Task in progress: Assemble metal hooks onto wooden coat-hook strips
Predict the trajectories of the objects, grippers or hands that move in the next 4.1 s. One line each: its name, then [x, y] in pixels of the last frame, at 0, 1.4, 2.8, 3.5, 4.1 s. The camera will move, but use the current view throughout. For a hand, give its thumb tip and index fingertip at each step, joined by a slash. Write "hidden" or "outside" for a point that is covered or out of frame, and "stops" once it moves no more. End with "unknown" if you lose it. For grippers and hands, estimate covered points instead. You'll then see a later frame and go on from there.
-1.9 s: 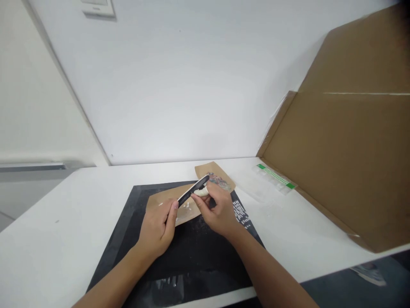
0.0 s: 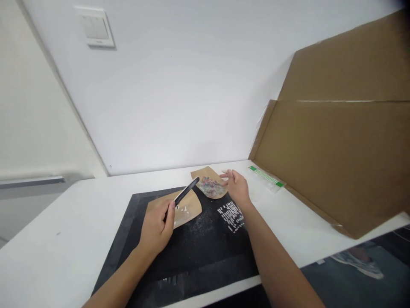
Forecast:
right hand: [229, 170]/[223, 176] [226, 191]/[224, 190] [223, 183]/[223, 184] [214, 179]/[218, 179] [191, 194]/[198, 192]

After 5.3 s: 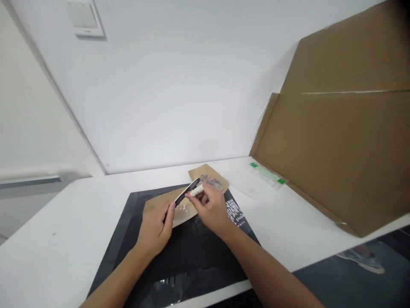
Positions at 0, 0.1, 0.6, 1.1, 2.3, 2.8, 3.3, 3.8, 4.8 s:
right hand: [188, 194]/[193, 198] [189, 191]/[194, 195] [193, 187]/[197, 191] [195, 186]/[199, 190] [202, 180]/[205, 182] [189, 192]/[193, 197] [188, 193]/[191, 199] [185, 196]/[189, 201] [197, 186]/[200, 189]

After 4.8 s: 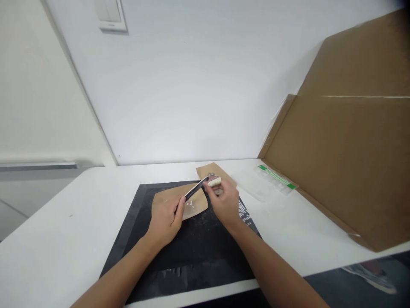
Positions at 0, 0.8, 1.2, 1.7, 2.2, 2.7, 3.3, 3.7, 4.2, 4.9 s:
right hand: [206, 183]/[209, 187] [193, 193]/[196, 198] [213, 178]/[216, 181] [221, 174]/[225, 179] [192, 198]/[194, 203] [218, 175]/[221, 179] [210, 179]/[214, 183] [198, 188]/[202, 193] [212, 177]/[215, 180] [202, 185]/[205, 188]

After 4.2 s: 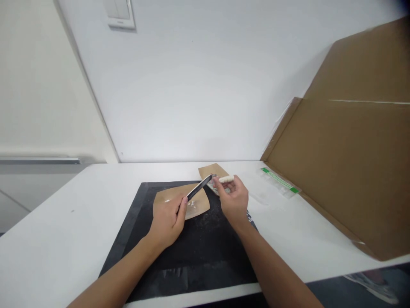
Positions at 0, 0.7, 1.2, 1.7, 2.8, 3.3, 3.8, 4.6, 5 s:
right hand: [215, 178]/[219, 181] [205, 186]/[208, 189] [196, 193]/[201, 199] [205, 186]/[208, 190] [208, 184]/[210, 189] [192, 199]/[196, 205] [199, 193]/[203, 198] [202, 190]/[206, 196] [198, 195]/[200, 202]

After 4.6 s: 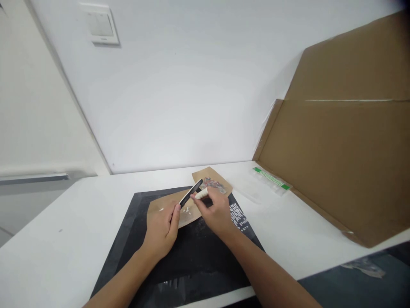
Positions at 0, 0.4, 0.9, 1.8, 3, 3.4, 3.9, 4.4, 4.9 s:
right hand: [194, 195]/[198, 201] [190, 201]/[192, 207] [194, 197]/[196, 203] [200, 190]/[203, 194] [191, 197]/[195, 202] [195, 195]/[199, 200] [195, 194]/[199, 200] [197, 193]/[201, 198] [192, 200]/[195, 206]

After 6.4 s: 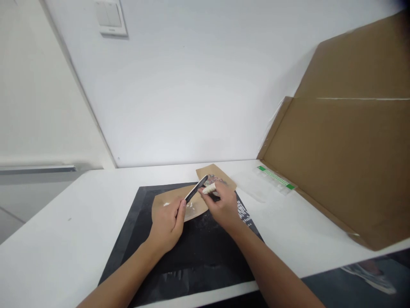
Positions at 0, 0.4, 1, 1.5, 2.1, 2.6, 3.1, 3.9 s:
left hand: [185, 202]/[189, 207] [184, 202]/[188, 208] [184, 202]/[185, 214] [183, 201]/[184, 214] [183, 203]/[189, 204] [185, 203]/[189, 205] [185, 204]/[189, 205] [183, 202]/[185, 211]

